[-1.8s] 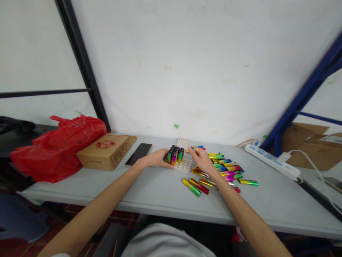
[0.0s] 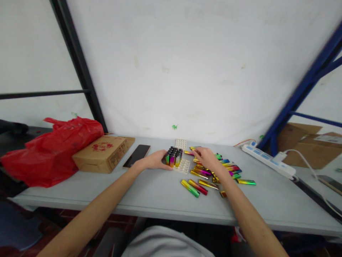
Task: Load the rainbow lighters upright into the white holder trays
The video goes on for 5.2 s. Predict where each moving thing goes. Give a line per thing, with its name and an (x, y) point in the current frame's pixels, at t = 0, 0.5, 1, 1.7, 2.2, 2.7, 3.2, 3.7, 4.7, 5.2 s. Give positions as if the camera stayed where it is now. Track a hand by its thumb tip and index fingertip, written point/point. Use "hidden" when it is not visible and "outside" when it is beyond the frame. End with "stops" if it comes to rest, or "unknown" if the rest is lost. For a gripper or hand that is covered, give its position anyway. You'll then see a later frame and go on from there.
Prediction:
magenta and gold lighter: hidden hidden hidden hidden (227, 172) (224, 172) (217, 151) (193, 148) (185, 158) (182, 158)
right hand: (192, 150)/(193, 155) (199, 147)/(197, 149) (250, 167)/(248, 175) (251, 170)/(246, 178) (230, 174)/(225, 168) (228, 174)/(226, 172) (219, 146)/(216, 146) (186, 143)/(190, 154) (180, 156)/(184, 162) (178, 160)/(181, 161)

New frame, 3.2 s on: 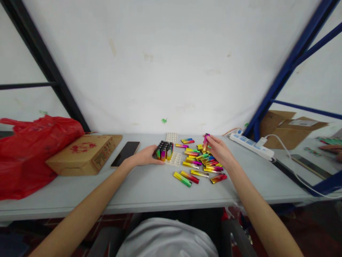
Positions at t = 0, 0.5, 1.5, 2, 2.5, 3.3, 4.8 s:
magenta and gold lighter: (206, 143) (183, 141) (176, 152) (173, 153) (168, 155) stops
green and gold lighter: hidden hidden hidden hidden hidden (199, 139) (179, 147)
right hand: (207, 137)/(205, 137) (175, 137)/(181, 148) (171, 151)/(175, 156) (169, 155)/(173, 156) (180, 145)/(185, 150) (199, 139)/(200, 139) (177, 143)/(181, 149)

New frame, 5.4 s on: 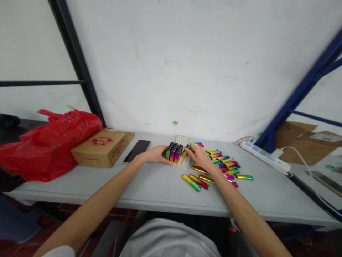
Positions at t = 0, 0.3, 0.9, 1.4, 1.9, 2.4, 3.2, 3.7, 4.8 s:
gold rainbow lighter: hidden hidden hidden (218, 147) (212, 142) (199, 143) (195, 147) (193, 147) (187, 155)
right hand: (185, 148)/(189, 153) (185, 151)/(188, 153) (208, 145)/(206, 145) (214, 147)/(215, 145) (207, 146)/(213, 139) (199, 140)/(198, 135) (194, 140)/(195, 154) (193, 141)/(196, 154) (187, 149)/(189, 151)

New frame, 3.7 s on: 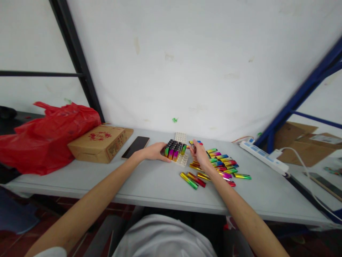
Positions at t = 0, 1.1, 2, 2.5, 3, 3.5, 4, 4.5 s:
gold rainbow lighter: (192, 146) (186, 153) (182, 151) stops
blue and gold lighter: hidden hidden hidden hidden (221, 146) (203, 139) (197, 147) (197, 146)
right hand: (192, 140)/(195, 153) (186, 147)/(188, 149) (192, 144)/(195, 151) (219, 150)/(226, 151) (216, 147)/(217, 140) (199, 139)/(198, 138) (191, 143)/(195, 153) (191, 143)/(193, 150)

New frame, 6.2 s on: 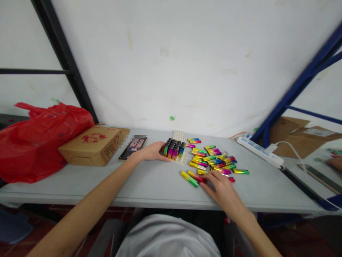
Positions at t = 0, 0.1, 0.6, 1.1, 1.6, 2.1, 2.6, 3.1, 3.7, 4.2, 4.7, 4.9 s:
red and gold lighter: (197, 177) (197, 177) (205, 147) (193, 144) (193, 144) (193, 144) (182, 153) stops
green and gold lighter: hidden hidden hidden hidden hidden hidden hidden hidden (215, 153) (211, 146) (193, 142) (193, 144)
right hand: (203, 183)/(202, 179) (202, 182)/(202, 179) (206, 137)/(204, 139) (189, 140)/(192, 148) (189, 143)/(193, 150) (189, 143)/(190, 149) (181, 152)/(185, 156) (196, 143)/(198, 149) (214, 157)/(209, 154) (215, 141)/(211, 140) (190, 135)/(189, 138) (189, 140)/(190, 148)

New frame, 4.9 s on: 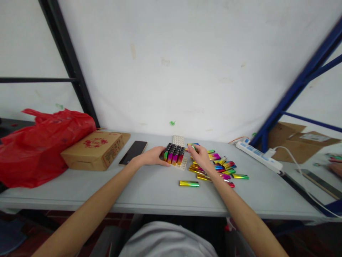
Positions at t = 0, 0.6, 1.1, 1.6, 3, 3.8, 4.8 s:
green and gold lighter: (193, 148) (192, 150) (184, 159) (181, 162) stops
right hand: (188, 145)/(190, 153) (186, 149)/(190, 157) (183, 157)/(189, 163) (178, 163)/(184, 165) (194, 151)/(192, 149) (195, 146)/(193, 146) (191, 183)/(188, 179)

